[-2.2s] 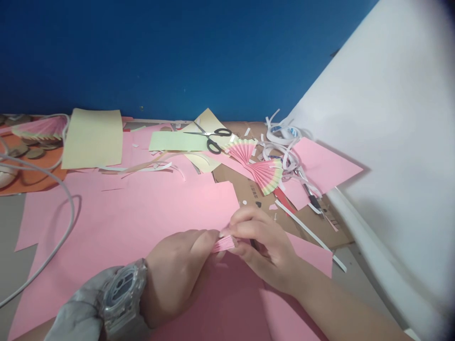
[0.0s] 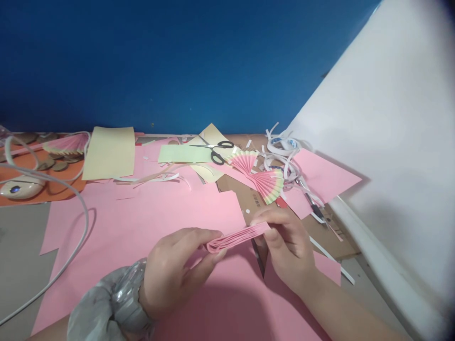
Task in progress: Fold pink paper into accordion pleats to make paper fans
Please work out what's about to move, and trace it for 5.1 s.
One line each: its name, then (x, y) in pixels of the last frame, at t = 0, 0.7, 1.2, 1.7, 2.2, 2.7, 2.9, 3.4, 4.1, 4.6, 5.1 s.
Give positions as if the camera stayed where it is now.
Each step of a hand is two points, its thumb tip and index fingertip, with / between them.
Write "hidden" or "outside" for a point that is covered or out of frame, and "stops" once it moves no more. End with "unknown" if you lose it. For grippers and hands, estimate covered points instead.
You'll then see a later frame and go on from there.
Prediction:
pink pleated paper strip: (237, 238) (236, 230) (236, 235) (234, 234) (245, 229) (217, 184) (217, 184) (217, 184) (207, 212) (204, 222) (197, 222)
left hand: (218, 250)/(221, 240) (215, 240)/(221, 243) (219, 247)/(215, 260) (216, 247)/(213, 260) (216, 240)/(207, 258) (217, 241)/(216, 260) (215, 238)/(208, 258) (218, 236)/(210, 256) (219, 227)/(213, 220) (223, 229)/(217, 213) (217, 229)/(216, 216)
right hand: (266, 227)/(256, 226) (261, 221)/(255, 221) (260, 217)/(254, 219) (256, 216)/(250, 218) (258, 248)/(250, 210) (240, 234)/(246, 233) (236, 230)/(246, 231) (244, 209)/(226, 185) (215, 224)/(217, 232) (221, 228)/(220, 226) (230, 231)/(216, 231)

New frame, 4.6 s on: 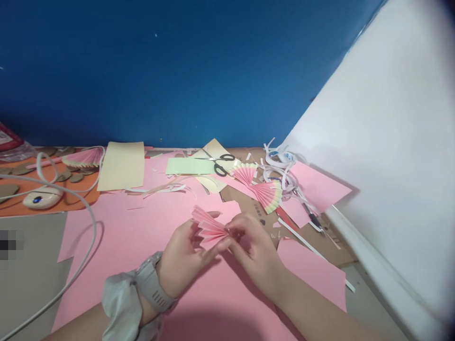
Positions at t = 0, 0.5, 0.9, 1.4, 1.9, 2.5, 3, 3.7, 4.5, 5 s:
pink pleated paper strip: (211, 230) (205, 230) (201, 221) (229, 258) (237, 239) (232, 227) (233, 225) (238, 226) (235, 243) (234, 239)
left hand: (229, 236)/(222, 222) (224, 236)/(222, 224) (213, 219)/(222, 236) (233, 256)/(233, 292) (229, 255)/(233, 241) (219, 238)/(213, 257) (217, 233)/(209, 256) (218, 243)/(218, 255) (229, 250)/(227, 257) (224, 246)/(226, 249)
right hand: (227, 236)/(226, 234) (235, 239)/(223, 238) (234, 239)/(225, 235) (227, 283)/(219, 241) (242, 242)/(246, 229) (242, 228)/(241, 201) (229, 240)/(230, 215) (244, 233)/(239, 206) (234, 244)/(240, 229) (238, 244)/(230, 227)

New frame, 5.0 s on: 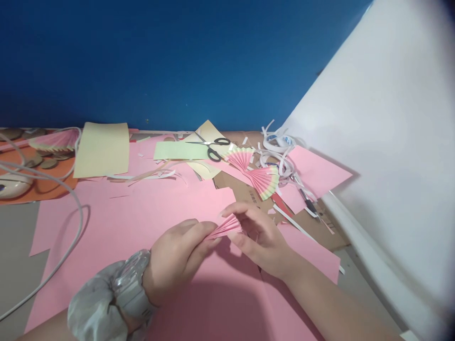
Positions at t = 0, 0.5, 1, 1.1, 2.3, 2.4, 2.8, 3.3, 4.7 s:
pink pleated paper strip: (226, 227) (224, 223) (224, 222) (223, 223) (238, 231) (238, 232) (239, 231) (237, 227) (230, 223)
left hand: (215, 234)/(218, 237) (205, 232)/(207, 238) (202, 230)/(197, 240) (202, 231)/(202, 234) (194, 237)/(213, 235) (193, 237)/(212, 235) (199, 238)/(211, 236) (206, 243)/(199, 266) (213, 233)/(207, 254)
right hand: (230, 233)/(221, 215) (241, 217)/(236, 209) (242, 215)/(238, 211) (243, 214)/(239, 210) (227, 243)/(224, 229) (229, 239)/(228, 229) (233, 234)/(229, 230) (232, 224)/(231, 231) (244, 215)/(237, 217)

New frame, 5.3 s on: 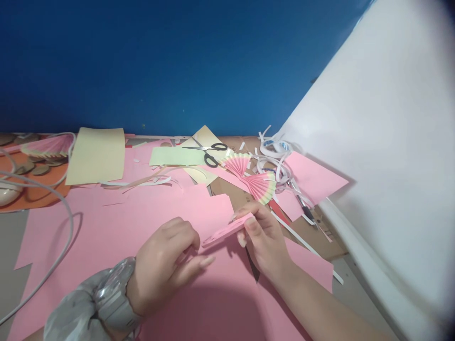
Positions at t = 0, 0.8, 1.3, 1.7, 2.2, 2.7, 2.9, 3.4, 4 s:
pink pleated paper strip: (227, 230) (231, 239) (246, 256) (238, 241) (236, 240) (235, 241) (235, 241) (237, 239) (246, 252)
left hand: (211, 252)/(195, 258) (205, 260)/(203, 287) (208, 277)/(202, 297) (211, 264)/(213, 275) (206, 259)/(201, 279) (205, 266)/(200, 286) (205, 266)/(204, 285) (208, 259)/(204, 278) (213, 262)/(201, 281)
right hand: (246, 214)/(238, 219) (242, 265)/(214, 227) (227, 278)/(226, 273) (227, 243)/(224, 253) (225, 242)/(221, 252) (225, 243)/(215, 261) (223, 242)/(211, 264) (228, 237)/(219, 261) (212, 261)/(217, 274)

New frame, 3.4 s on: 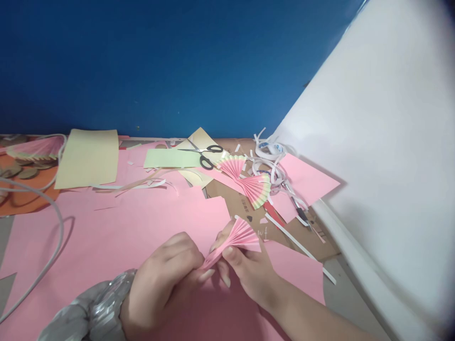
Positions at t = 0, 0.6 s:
pink pleated paper strip: (232, 242) (240, 256)
right hand: (222, 242)/(213, 265) (205, 266)/(211, 279)

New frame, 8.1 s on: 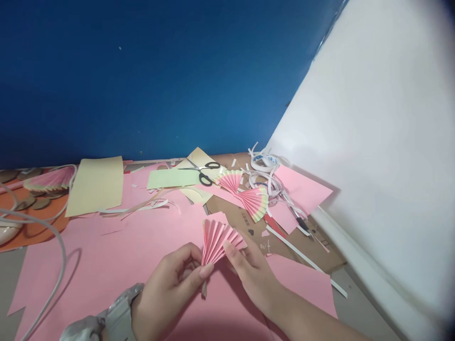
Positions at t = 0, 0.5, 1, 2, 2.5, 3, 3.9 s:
pink pleated paper strip: (218, 242) (216, 250) (210, 249) (184, 233) (185, 255) (190, 245) hidden
left hand: (213, 261)/(207, 276) (208, 251)/(209, 267) (198, 241)/(201, 258) (189, 236)/(191, 237) (195, 246)/(198, 266) (184, 232)/(196, 245) unknown
right hand: (224, 240)/(213, 241) (213, 254)/(210, 257) (227, 233)/(227, 251) (207, 259)/(210, 262) (211, 252)/(212, 265) (213, 258)/(202, 250) (214, 251)/(217, 256)

